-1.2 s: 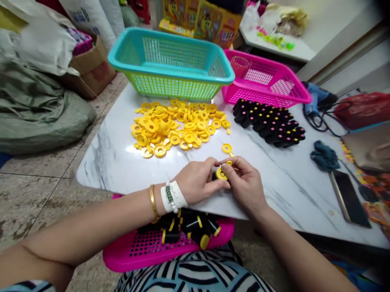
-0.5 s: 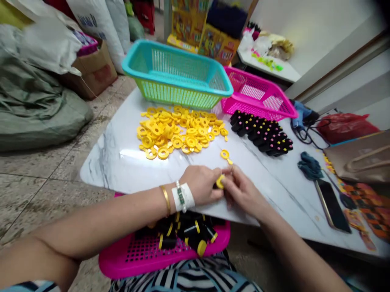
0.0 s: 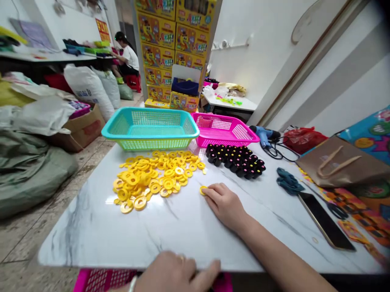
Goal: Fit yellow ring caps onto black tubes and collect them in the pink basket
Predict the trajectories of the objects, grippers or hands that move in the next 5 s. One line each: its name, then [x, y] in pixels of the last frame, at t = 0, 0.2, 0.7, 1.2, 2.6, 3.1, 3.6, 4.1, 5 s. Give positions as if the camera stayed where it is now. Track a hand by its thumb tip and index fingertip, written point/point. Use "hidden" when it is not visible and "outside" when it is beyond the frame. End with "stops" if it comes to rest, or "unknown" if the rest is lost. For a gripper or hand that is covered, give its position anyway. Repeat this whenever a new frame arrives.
yellow ring cap: [204, 191] [216, 183] [223, 179] [228, 186] [210, 202] [213, 203] [213, 206] [192, 285] hidden
black tube: hidden hidden hidden [210, 197] [208, 204] [209, 205] [210, 207] hidden hidden
left hand: [199, 283]/[214, 259] [211, 178]/[205, 169] [216, 160]/[212, 154] [211, 201]/[213, 192] [219, 207]/[213, 200] [219, 211]/[216, 207] [219, 213]/[218, 209] outside [203, 215]/[203, 202]
right hand: [208, 194]/[201, 190] [218, 187]/[215, 187] [222, 181]/[222, 184] [226, 183]/[225, 186] [213, 198]/[217, 199] [224, 202]/[220, 198] [207, 199]/[211, 198] [215, 208]/[213, 201] [215, 199]/[217, 183]

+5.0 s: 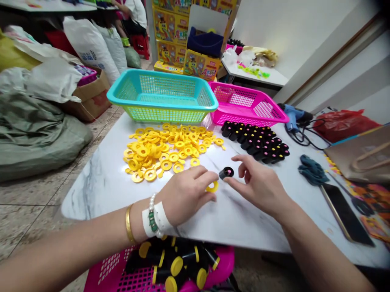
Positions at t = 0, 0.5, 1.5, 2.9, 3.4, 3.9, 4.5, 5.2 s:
yellow ring cap: [212, 186] [228, 194] [229, 171] [230, 175] [200, 269] hidden hidden hidden
black tube: [227, 173] [230, 172] [223, 173] [225, 177] [191, 269] hidden hidden hidden
left hand: [216, 195]/[217, 182] [250, 195]/[237, 203] [232, 176]/[230, 173] [231, 178]/[229, 175] [199, 281]/[203, 261] [224, 154]/[222, 146] [232, 121]/[226, 124] [240, 108]/[231, 127]
right hand: [228, 180]/[233, 164] [230, 214]/[231, 197] [229, 165]/[230, 169] [229, 169]/[230, 166] [208, 234]/[208, 230] unknown

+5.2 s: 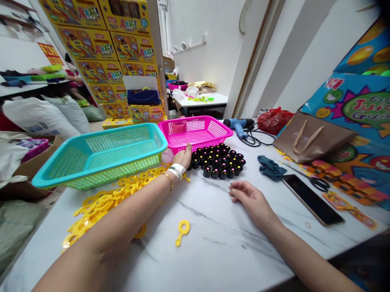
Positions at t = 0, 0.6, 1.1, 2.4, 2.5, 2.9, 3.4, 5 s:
bunch of black tubes: [202, 158] [207, 164] [207, 168] [211, 179] [211, 180] [212, 179] [214, 178] [211, 236]
left hand: [190, 142]/[193, 158] [200, 146]/[205, 160] [205, 146]/[211, 162] [200, 183]/[199, 153] [197, 196]/[197, 155] [205, 199]/[207, 155] [208, 195]/[212, 160] [170, 235]/[164, 232]
right hand: [231, 188]/[232, 186] [229, 184]/[231, 178] [227, 183]/[228, 178] [217, 198]/[225, 171] [217, 197]/[225, 169] [213, 192]/[218, 166] [210, 190]/[215, 168] [254, 261]/[253, 236]

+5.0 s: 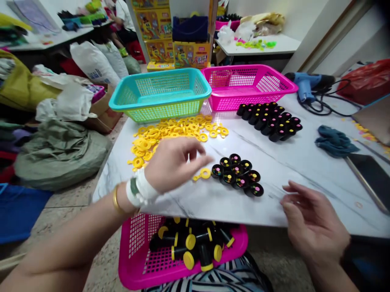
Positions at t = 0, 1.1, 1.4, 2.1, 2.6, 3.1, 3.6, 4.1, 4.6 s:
yellow ring cap: [205, 174] [232, 219] [215, 207] [219, 200] [223, 204] [218, 237] hidden hidden hidden
black tube: [217, 171] [209, 175] [202, 207] [206, 216] [205, 220] [204, 250] hidden hidden hidden
yellow ring cap: hidden hidden hidden hidden hidden hidden [147, 177] [250, 212] [231, 211]
black tube: hidden hidden hidden hidden hidden hidden [229, 178] [229, 178] [212, 201]
left hand: [214, 155]/[207, 154] [215, 186]/[215, 175] [210, 216]/[209, 203] [206, 209]/[215, 208] [209, 221]/[211, 209] [215, 257]/[208, 236] [160, 181]/[159, 174] [240, 201]/[227, 182] [213, 206]/[214, 196]
right hand: [280, 200]/[287, 184] [237, 219]/[237, 221] [216, 206]/[223, 211] [208, 202]/[213, 206] [217, 205]/[211, 207] [202, 234]/[207, 236] [213, 233]/[213, 236] [250, 214]/[248, 215] [232, 209]/[231, 203]

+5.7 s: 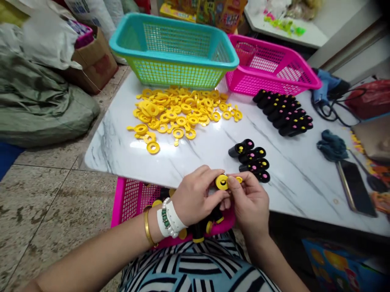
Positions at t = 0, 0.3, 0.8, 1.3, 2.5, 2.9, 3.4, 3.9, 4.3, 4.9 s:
yellow ring cap: [222, 182] [224, 180] [223, 181] [203, 178] [202, 184] [187, 202] hidden hidden hidden hidden
black tube: [215, 186] [217, 182] [216, 186] [199, 188] [197, 191] [189, 194] hidden hidden hidden hidden
yellow ring cap: [153, 148] [153, 148] [153, 148] [153, 148] [153, 148] [151, 145] [241, 186] [265, 217] [225, 194] [209, 177]
black tube: hidden hidden hidden hidden hidden [247, 166] [247, 166] [247, 168] [205, 176] [203, 182]
left hand: [224, 187]/[227, 174] [218, 185]/[225, 179] [227, 186]/[231, 171] [204, 186]/[210, 174] [206, 194]/[208, 186] [158, 152]/[153, 138] [243, 182]/[241, 185] [248, 173]/[243, 165] [206, 181]/[206, 172] [206, 186]/[207, 176]
right hand: [230, 175]/[229, 179] [228, 173]/[232, 180] [228, 174]/[231, 181] [207, 172]/[213, 180] [197, 180]/[201, 177] [191, 200]/[192, 199] [248, 191]/[242, 188] [274, 208]/[276, 218] [231, 191]/[231, 187] [210, 169]/[212, 173]

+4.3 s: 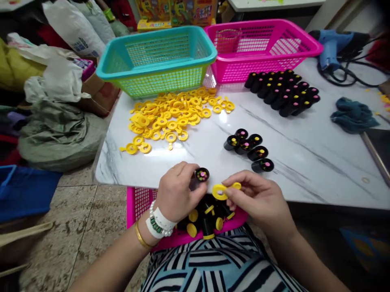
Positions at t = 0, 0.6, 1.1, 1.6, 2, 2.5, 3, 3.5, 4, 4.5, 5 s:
yellow ring cap: [220, 191] [204, 177] [205, 176] [203, 175] [203, 185] [211, 240] [218, 231] hidden hidden hidden hidden
black tube: [200, 176] [199, 183] [202, 183] [204, 185] [197, 180] [207, 227] [216, 220] hidden hidden hidden hidden
yellow ring cap: [131, 148] [131, 148] [131, 148] [131, 148] [131, 148] [130, 148] [143, 145] [207, 178] [289, 177] [251, 184] [221, 176]
black tube: [263, 165] [263, 165] [263, 165] [263, 165] [263, 165] [263, 165] [263, 165] [263, 165] [263, 165] [216, 173] [217, 178]
left hand: [202, 181]/[201, 172] [202, 186]/[202, 176] [202, 179]/[211, 170] [201, 175]/[212, 178] [177, 178]/[175, 161] [137, 153]/[131, 144] [154, 151]/[149, 141] [202, 183]/[205, 174] [263, 179]/[257, 162] [223, 180]/[222, 162] [225, 182]/[223, 176]
right hand: [223, 188]/[224, 184] [202, 169]/[204, 173] [209, 167]/[204, 169] [198, 173]/[200, 171] [200, 190]/[199, 187] [207, 239]/[198, 218] [218, 232]/[210, 213] [232, 219]/[235, 197] [287, 176]/[286, 183] [255, 186]/[243, 176] [220, 171]/[219, 168]

